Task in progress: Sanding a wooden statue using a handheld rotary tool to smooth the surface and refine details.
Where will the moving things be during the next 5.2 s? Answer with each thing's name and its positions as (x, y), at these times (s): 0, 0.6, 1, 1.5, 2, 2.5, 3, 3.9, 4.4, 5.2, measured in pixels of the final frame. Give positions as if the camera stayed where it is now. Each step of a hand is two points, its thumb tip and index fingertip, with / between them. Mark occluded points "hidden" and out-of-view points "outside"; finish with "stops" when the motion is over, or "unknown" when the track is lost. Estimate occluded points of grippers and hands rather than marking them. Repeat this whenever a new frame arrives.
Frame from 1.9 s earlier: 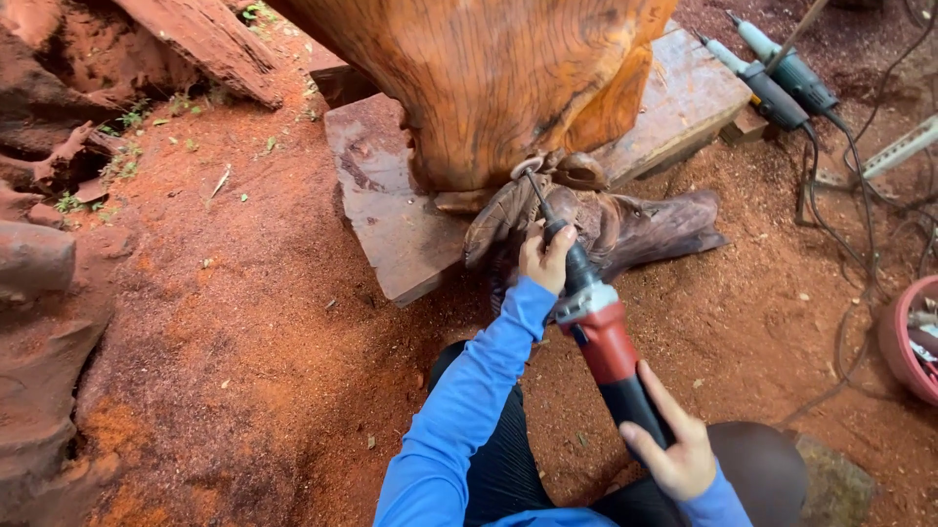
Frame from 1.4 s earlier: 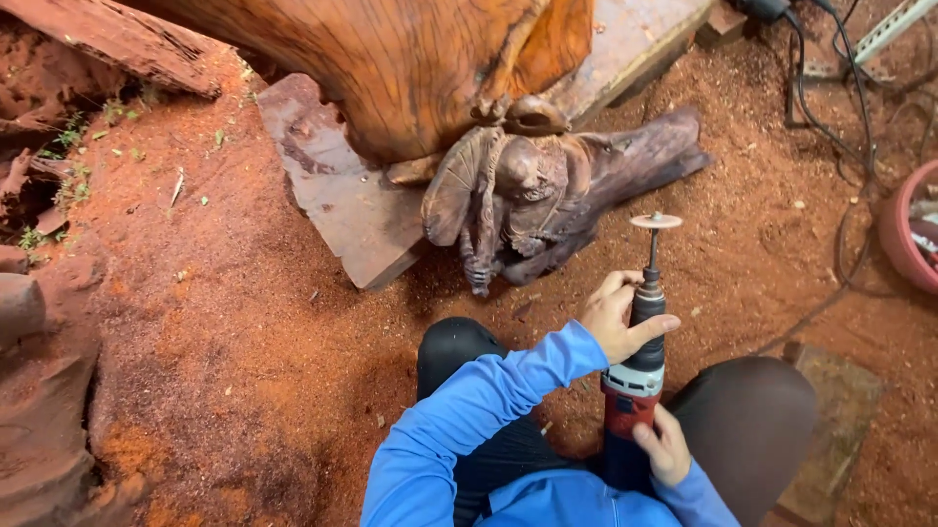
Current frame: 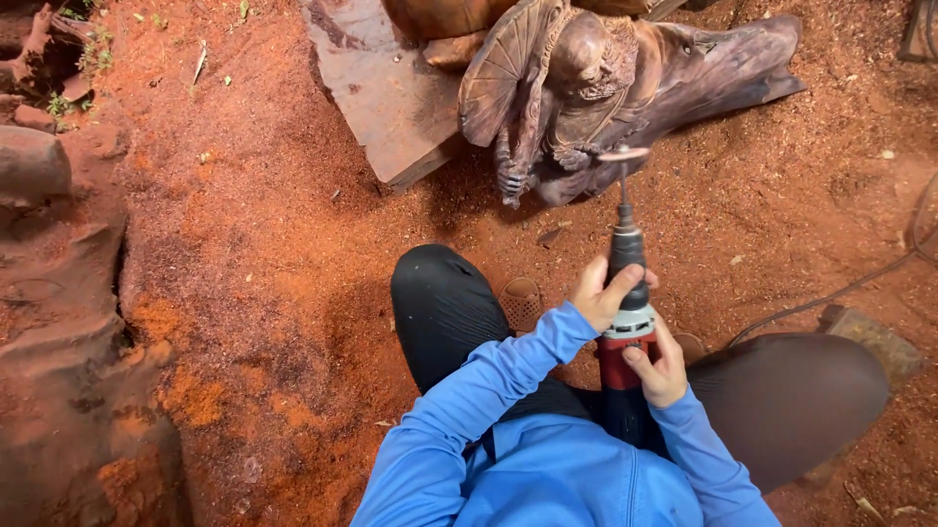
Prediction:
red and black rotary sanding tool: (627, 325) (598, 303) (810, 278) (611, 312) (572, 303) (563, 294) (575, 279) (572, 280) (557, 296) (597, 271)
left hand: (644, 265)/(647, 264) (601, 242)/(577, 248) (732, 227)/(755, 218) (614, 263)/(601, 277) (574, 252)/(565, 278) (565, 244)/(553, 267) (569, 233)/(563, 255) (567, 236)/(556, 258) (567, 251)/(544, 273) (580, 229)/(571, 249)
right hand: (627, 345)/(638, 297) (595, 336)/(608, 259) (810, 323)/(784, 225) (600, 311)/(615, 268) (567, 277)/(569, 264) (558, 269)/(558, 257) (567, 251)/(565, 244) (564, 254)/(560, 247) (551, 269)/(544, 265) (586, 248)/(582, 240)

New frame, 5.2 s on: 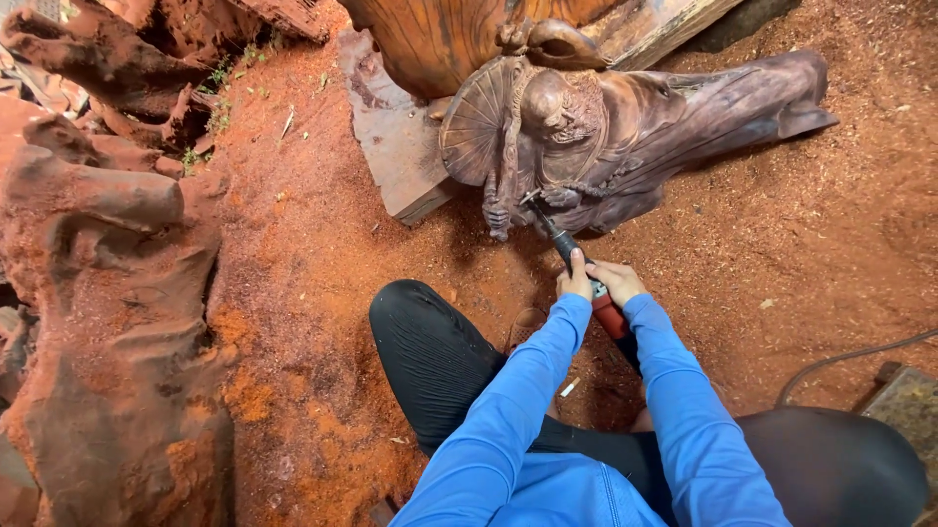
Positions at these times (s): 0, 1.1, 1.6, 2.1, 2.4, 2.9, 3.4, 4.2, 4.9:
red and black rotary sanding tool: (596, 291) (573, 309) (551, 314) (550, 318) (552, 318) (548, 308) (546, 309) (544, 310) (545, 301)
left hand: (577, 249)/(577, 271) (565, 263)/(557, 285) (553, 271)/(541, 292) (554, 274)/(540, 294) (554, 275)/(541, 296) (550, 267)/(537, 287) (543, 268)/(534, 287) (543, 267)/(534, 288) (543, 257)/(537, 279)
right hand: (581, 267)/(582, 261) (562, 281)/(563, 278) (546, 288)/(542, 289) (542, 286)/(539, 294) (539, 285)/(537, 297) (539, 279)/(536, 284) (540, 282)/(537, 282) (537, 281)/(532, 279) (540, 271)/(534, 267)

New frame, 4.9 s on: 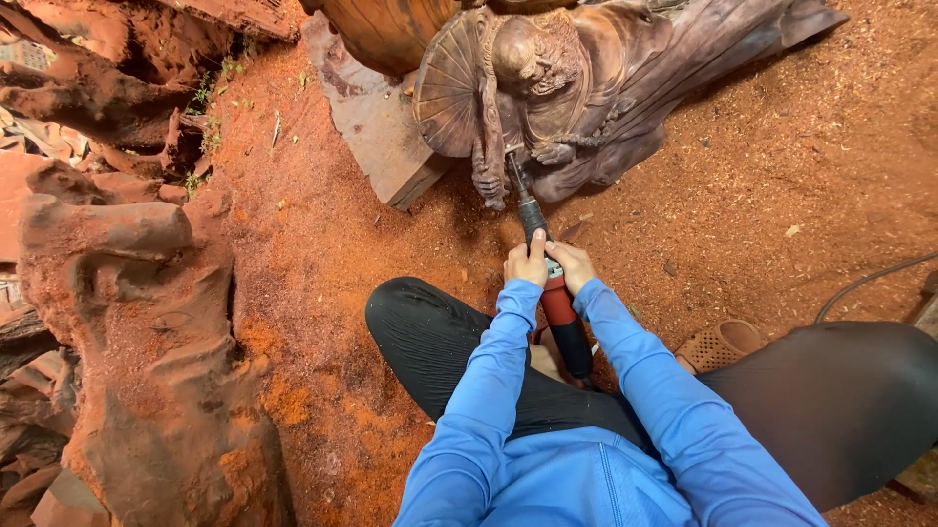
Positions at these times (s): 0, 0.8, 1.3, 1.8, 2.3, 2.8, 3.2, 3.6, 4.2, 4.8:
red and black rotary sanding tool: (553, 274) (556, 280) (555, 278) (557, 277) (555, 289) (562, 291) (563, 287) (570, 283) (578, 287) (593, 265)
left hand: (543, 229)/(541, 252) (547, 237)/(543, 260) (548, 235)/(541, 256) (548, 235)/(543, 257) (547, 245)/(543, 266) (549, 248)/(547, 269) (552, 244)/(552, 265) (557, 239)/(558, 261) (564, 244)/(566, 264) (573, 221)/(586, 242)
right hand: (542, 244)/(536, 241) (547, 253)/(542, 250) (544, 249)/(542, 249) (548, 249)/(545, 250) (547, 260)/(543, 257) (552, 263)/(547, 260) (554, 260)/(550, 257) (558, 255)/(557, 254) (563, 258)/(565, 257) (570, 240)/(577, 238)

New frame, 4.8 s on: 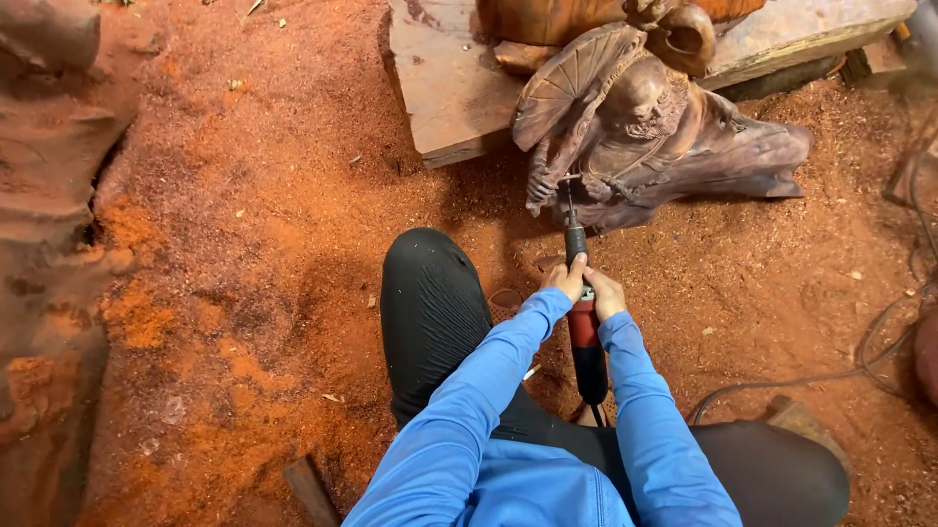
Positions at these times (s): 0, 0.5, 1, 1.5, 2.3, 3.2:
red and black rotary sanding tool: (583, 297) (583, 329) (590, 319) (503, 276) (419, 228) (598, 305)
left hand: (590, 252)/(577, 274) (586, 282)/(574, 297) (576, 269)/(607, 285) (465, 227)/(519, 246) (352, 190)/(414, 180) (615, 260)/(575, 276)
right hand: (579, 267)/(576, 268) (578, 302)/(577, 294) (600, 346)/(596, 320) (545, 367)/(559, 307) (593, 362)/(584, 301) (548, 356)/(573, 333)

